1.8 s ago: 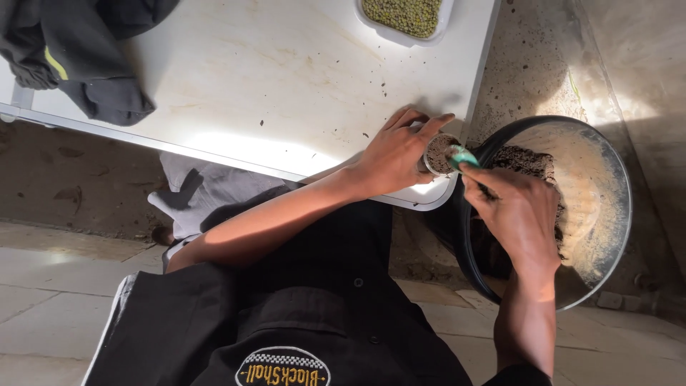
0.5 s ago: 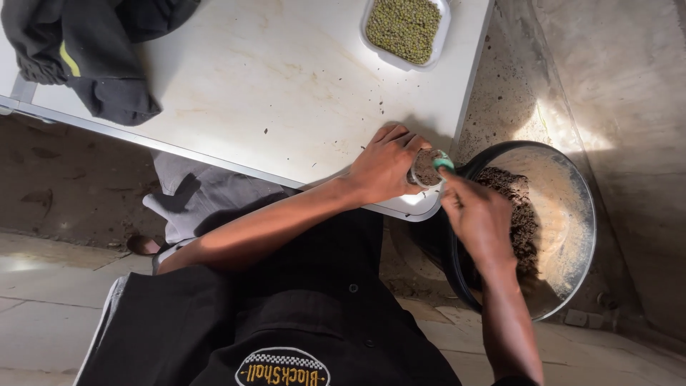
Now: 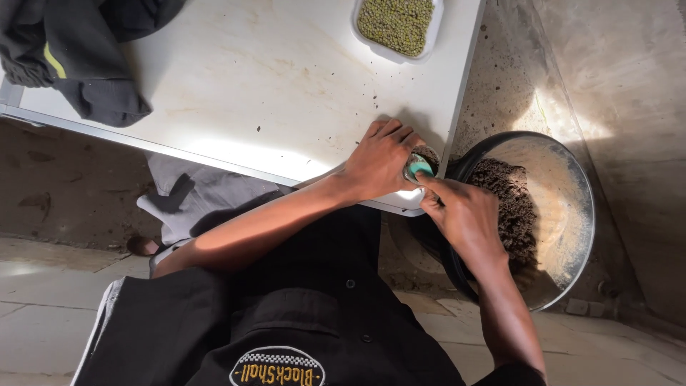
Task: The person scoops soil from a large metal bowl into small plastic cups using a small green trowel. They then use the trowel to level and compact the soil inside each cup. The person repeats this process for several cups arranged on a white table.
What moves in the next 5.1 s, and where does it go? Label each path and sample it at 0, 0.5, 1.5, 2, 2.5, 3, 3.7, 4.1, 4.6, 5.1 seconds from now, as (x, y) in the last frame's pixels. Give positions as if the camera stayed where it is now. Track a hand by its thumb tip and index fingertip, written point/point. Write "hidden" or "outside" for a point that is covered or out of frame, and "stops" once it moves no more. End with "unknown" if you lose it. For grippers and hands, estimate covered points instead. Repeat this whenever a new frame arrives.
small green trowel: (421, 169) (434, 175) (428, 167) (443, 163) (444, 168) (432, 183) (442, 180) (435, 181) stops
left hand: (420, 180)/(417, 145) (419, 184)/(416, 145) (415, 181)/(434, 117) (415, 186)/(432, 120) (417, 185)/(429, 122) (414, 183)/(427, 117) (413, 188)/(426, 119) (418, 185)/(429, 116) (415, 186)/(429, 119) (409, 185)/(439, 119)
right hand: (426, 192)/(420, 186) (446, 193)/(430, 182) (431, 183)/(419, 175) (447, 186)/(436, 172) (454, 188)/(441, 174) (440, 204)/(430, 197) (455, 200)/(442, 193) (442, 203)/(428, 192) (443, 200)/(428, 193) (432, 206)/(423, 197)

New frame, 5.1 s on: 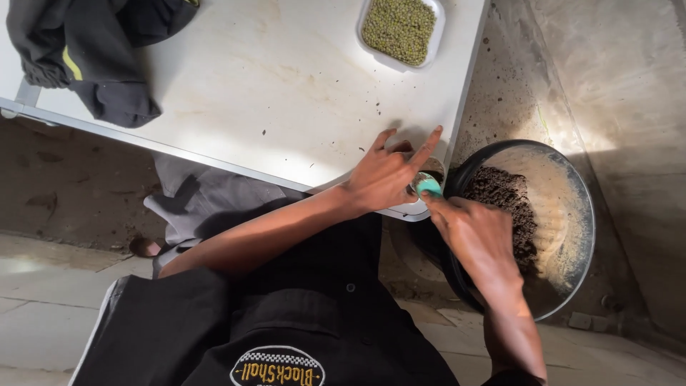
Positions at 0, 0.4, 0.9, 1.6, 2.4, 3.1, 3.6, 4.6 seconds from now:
small green trowel: (430, 188) (435, 190) (515, 153) (464, 189) (465, 193) (471, 189) (459, 200) (462, 172)
small plastic cup of soil: (428, 178) (426, 176) (416, 157) (417, 159) (419, 160) (419, 160) (419, 160) (424, 166)
left hand: (409, 193)/(438, 128) (408, 191)/(433, 131) (420, 178)/(423, 133) (413, 177)/(432, 130) (413, 179)/(434, 130) (413, 178)/(435, 130) (414, 179)/(435, 129) (431, 197)/(441, 131)
right hand: (431, 213)/(423, 205) (437, 209)/(429, 203) (529, 170)/(523, 157) (475, 203)/(476, 200) (475, 189)/(472, 189) (478, 201)/(479, 196) (467, 204)/(466, 204) (479, 179)/(471, 172)

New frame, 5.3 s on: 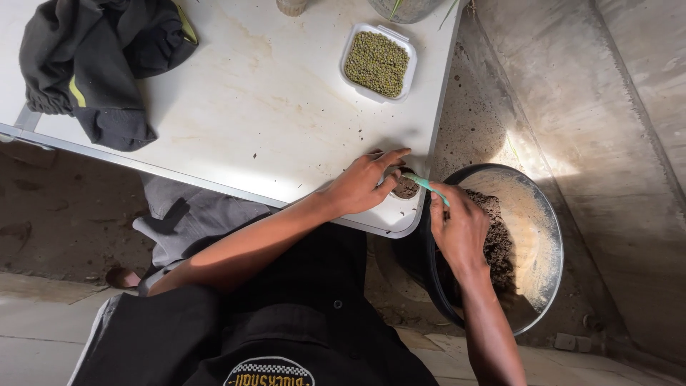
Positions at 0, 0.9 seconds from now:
left hand: (394, 170)/(410, 152) (408, 200)/(411, 164)

